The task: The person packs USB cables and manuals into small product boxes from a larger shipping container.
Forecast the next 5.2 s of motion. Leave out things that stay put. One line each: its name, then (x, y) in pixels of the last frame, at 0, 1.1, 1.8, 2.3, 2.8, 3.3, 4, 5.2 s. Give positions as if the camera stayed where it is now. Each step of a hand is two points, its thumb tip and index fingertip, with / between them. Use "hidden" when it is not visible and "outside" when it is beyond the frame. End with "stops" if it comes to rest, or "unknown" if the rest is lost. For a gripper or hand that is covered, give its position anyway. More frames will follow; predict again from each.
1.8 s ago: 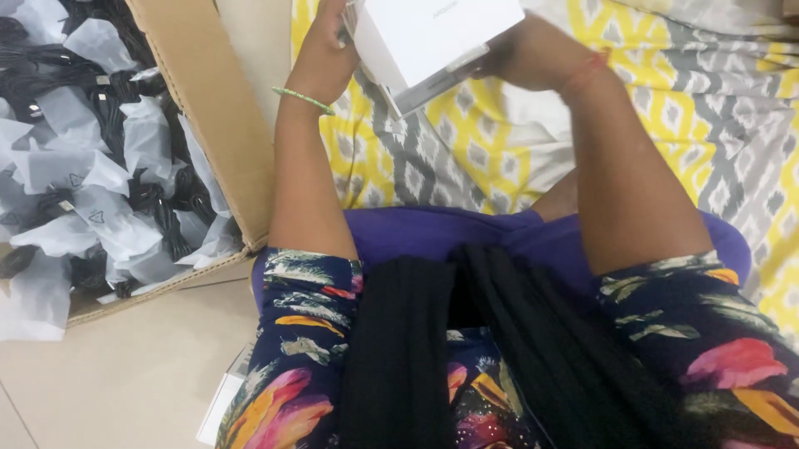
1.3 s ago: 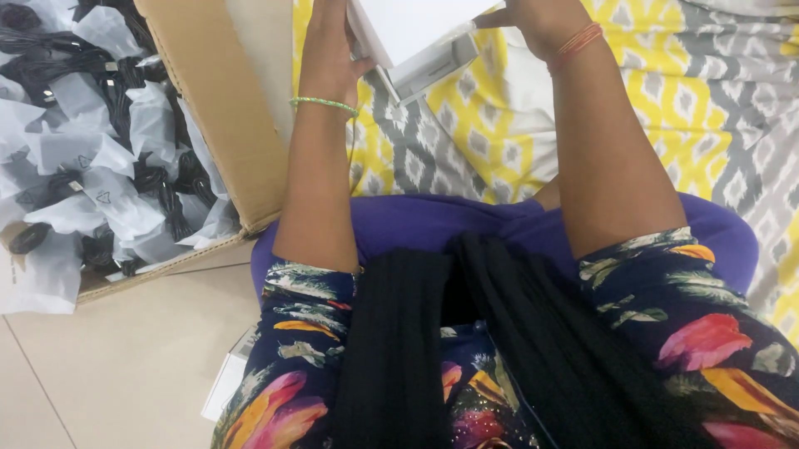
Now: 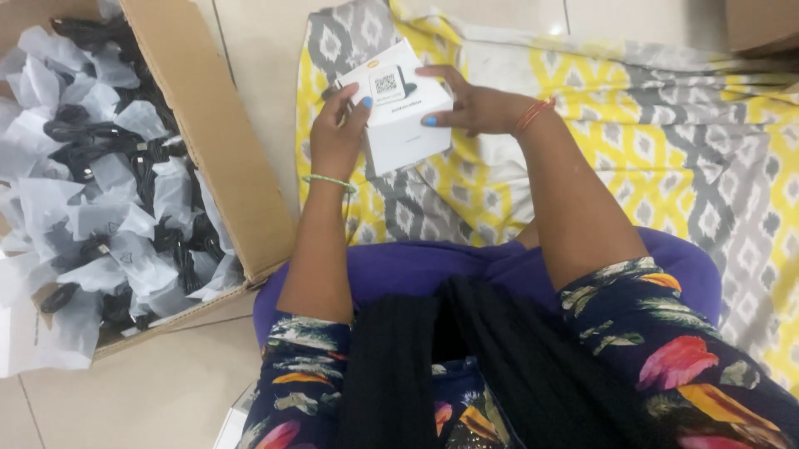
white product box with QR code picture: (395, 106) (412, 105) (402, 116) (391, 125) (385, 132) (366, 130) outside hidden
left hand: (370, 108)/(361, 91) (363, 139)/(354, 81) (364, 154)/(339, 87) (341, 129)/(328, 98) (335, 166)/(330, 102) (359, 137)/(311, 113) (717, 216)/outside (190, 244)/(151, 225)
right hand: (426, 121)/(418, 71) (449, 49)/(441, 58) (456, 94)/(453, 85) unknown

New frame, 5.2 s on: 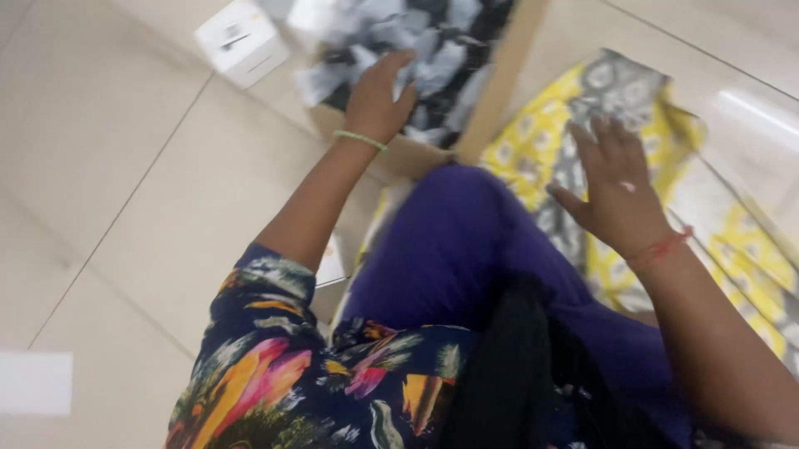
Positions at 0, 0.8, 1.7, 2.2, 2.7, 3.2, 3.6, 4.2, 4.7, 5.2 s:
white product box with QR code picture: (328, 259) (340, 153) (690, 121) (656, 131) (657, 119) (688, 108) (676, 114) (684, 107) (693, 115) (691, 125)
left hand: (420, 95)/(414, 64) (324, 188)/(328, 173) (626, 108)/(588, 110) (614, 127)/(608, 109) (602, 90)/(623, 98) (615, 155)/(628, 96) (605, 152)/(609, 106) (649, 95)/(653, 77) (655, 119)/(689, 64) (657, 112)/(689, 72)
right hand: (552, 196)/(580, 131) (379, 157)/(398, 84) (700, 148)/(729, 119) (610, 188)/(642, 134) (632, 183)/(656, 120) (707, 148)/(703, 128) (712, 146)/(711, 126) (761, 103)/(785, 95) (696, 156)/(689, 136) (649, 164)/(636, 158)

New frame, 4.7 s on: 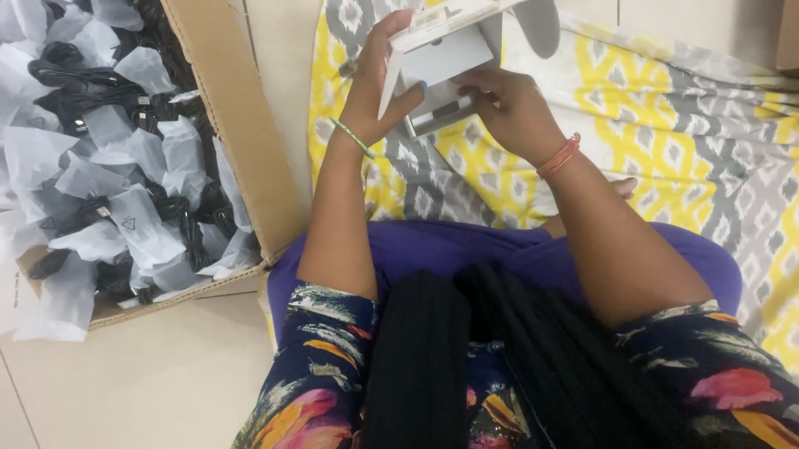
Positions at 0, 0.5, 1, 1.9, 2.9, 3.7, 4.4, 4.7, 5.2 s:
white product box with QR code picture: (443, 69) (451, 73) (449, 70) (417, 96) (417, 96) (417, 96) (417, 96) (417, 96) (444, 83)
coiled black USB cable with plastic-wrapped adapter: hidden hidden hidden hidden (143, 98) (199, 43) (498, 119) (477, 119) (515, 91)
left hand: (417, 84)/(404, 19) (415, 72)/(411, 25) (413, 73)/(411, 31) (241, 105)/(189, 55) (159, 141)/(128, 118) (180, 37)/(115, 3) (345, 95)/(343, 71) (352, 135)/(352, 98) (394, 156)/(397, 72)
right hand: (475, 99)/(457, 83) (445, 123)/(431, 122) (436, 105)/(425, 95) (334, 77)/(303, 73) (187, 87)/(161, 77) outside/(207, 2) (485, 97)/(475, 99) (460, 101)/(452, 111) (508, 63)/(501, 73)

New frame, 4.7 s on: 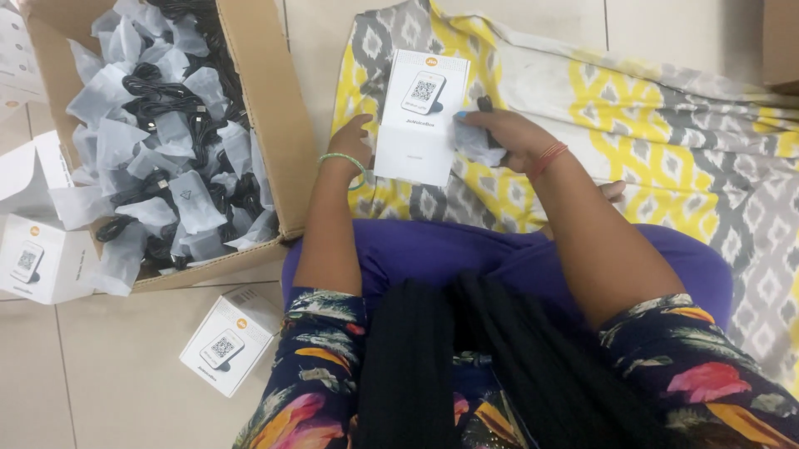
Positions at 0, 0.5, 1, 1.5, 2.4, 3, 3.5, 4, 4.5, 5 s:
white product box with QR code picture: (421, 115) (442, 100) (439, 90) (425, 97) (454, 94) (464, 93) (463, 100) (465, 103) (463, 100) (458, 98)
coiled black USB cable with plastic-wrapped adapter: (479, 135) (515, 109) (500, 167) (451, 158) (454, 141) (455, 128) (455, 127) (455, 126) (455, 125) hidden
left hand: (371, 153)/(372, 121) (404, 169)/(404, 93) (407, 129)/(399, 79) (394, 96)/(384, 65) (432, 130)/(410, 58) (428, 95)/(401, 49) (425, 94)/(405, 57) (425, 95)/(408, 64) (429, 97)/(405, 65) (424, 92)/(396, 55)
right hand: (462, 118)/(457, 128) (507, 84)/(502, 93) (490, 159)/(471, 138) (451, 179)/(446, 150) (463, 125)/(463, 105) (468, 71)/(448, 77) (464, 74)/(452, 66) (454, 89)/(445, 78) (471, 103)/(467, 98) (424, 119)/(425, 95)

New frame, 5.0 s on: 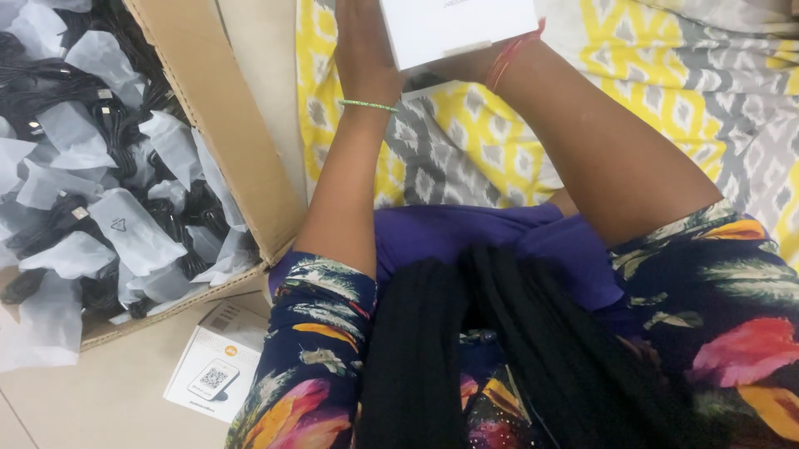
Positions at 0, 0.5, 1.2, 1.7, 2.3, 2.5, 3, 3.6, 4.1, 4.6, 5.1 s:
white product box with QR code picture: (457, 32) (467, 33) (462, 38) (461, 42) (461, 43) (459, 44) (456, 50) (460, 53) (453, 51) (451, 58) (433, 66)
left hand: (409, 30)/outside (407, 29)/outside (406, 28)/outside (409, 35)/(390, 11) (408, 35)/(394, 20) (405, 32)/(394, 19) (394, 54)/outside (404, 58)/(395, 26) (401, 62)/(390, 20) (363, 67)/(381, 4) (426, 72)/(381, 56)
right hand: (409, 64)/(408, 34) (419, 53)/(414, 39) (438, 41)/(433, 33) (454, 58)/(451, 56) (447, 52)/(441, 49) (444, 55)/(431, 52) (494, 95)/(465, 78) (471, 70)/(471, 79) (458, 65)/(451, 60) (567, 76)/(551, 72) (460, 68)/(474, 14)

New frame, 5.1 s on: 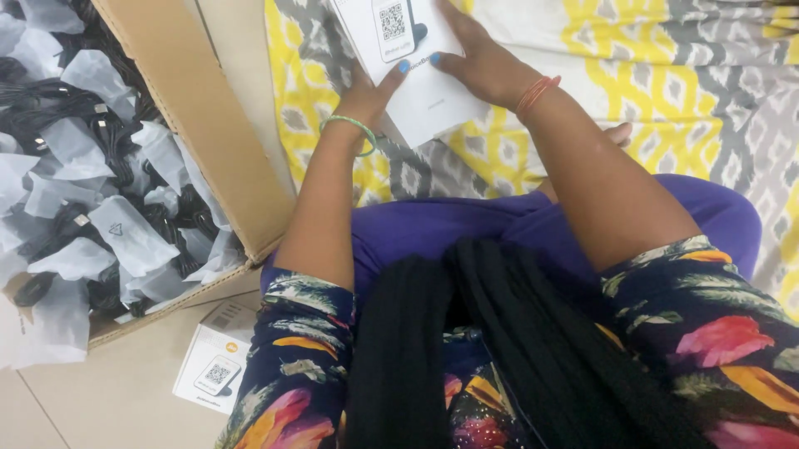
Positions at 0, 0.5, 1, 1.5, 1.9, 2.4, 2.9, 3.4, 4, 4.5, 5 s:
white product box with QR code picture: (409, 60) (497, 19) outside hidden hidden hidden hidden hidden hidden hidden hidden
white product box with QR code picture: (218, 359) (218, 359) (218, 359) (218, 359) (187, 329) (158, 305) outside outside outside outside (387, 4)
left hand: (402, 66)/(360, 53) (473, 24)/outside (737, 173)/(736, 121) (430, 39)/outside (186, 354)/(150, 364) (150, 348)/(133, 334) (355, 15)/(317, 10) (356, 21)/(337, 26) (318, 14)/(346, 16) (395, 58)/outside (388, 68)/outside
right hand: (434, 60)/(447, 4) (548, 17)/outside outside (664, 86)/(754, 24) (216, 295)/(185, 254) (181, 278)/(95, 219) outside (418, 38)/outside (427, 39)/outside (441, 27)/(412, 8) (445, 17)/outside

